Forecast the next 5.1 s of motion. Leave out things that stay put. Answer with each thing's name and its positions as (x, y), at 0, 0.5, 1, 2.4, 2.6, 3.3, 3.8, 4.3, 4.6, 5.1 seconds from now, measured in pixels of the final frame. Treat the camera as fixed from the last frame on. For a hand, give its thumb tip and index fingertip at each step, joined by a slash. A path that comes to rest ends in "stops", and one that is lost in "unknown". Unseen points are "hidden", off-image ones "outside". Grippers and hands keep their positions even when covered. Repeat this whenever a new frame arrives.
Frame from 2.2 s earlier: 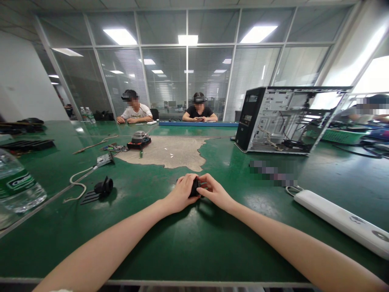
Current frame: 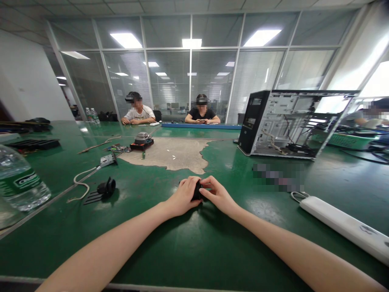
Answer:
black plastic ring nut: (201, 190) (200, 190) (200, 190) (201, 190) (201, 190) (215, 206) (215, 206) (209, 207) (208, 195) (206, 193)
right hand: (201, 190)/(201, 186) (201, 190)/(201, 186) (202, 189)/(201, 186) (201, 192)/(201, 187) (200, 192)/(200, 186) (277, 157)/(284, 153) (213, 205)/(205, 179) (213, 215)/(203, 191) (210, 192)/(209, 187) (206, 185)/(205, 183)

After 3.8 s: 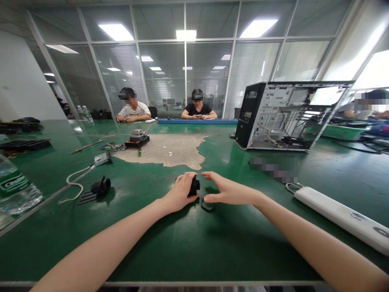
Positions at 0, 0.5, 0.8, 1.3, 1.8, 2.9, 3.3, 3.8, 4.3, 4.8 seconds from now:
black plastic ring nut: (207, 204) (204, 203) (203, 190) (201, 188) (197, 185) (195, 187) stops
right hand: (209, 200)/(201, 175) (210, 210)/(199, 187) (206, 187)/(205, 182) (202, 180)/(201, 179) (200, 189)/(196, 176) (196, 183)/(198, 182) (196, 189)/(198, 183) (196, 186)/(198, 183) stops

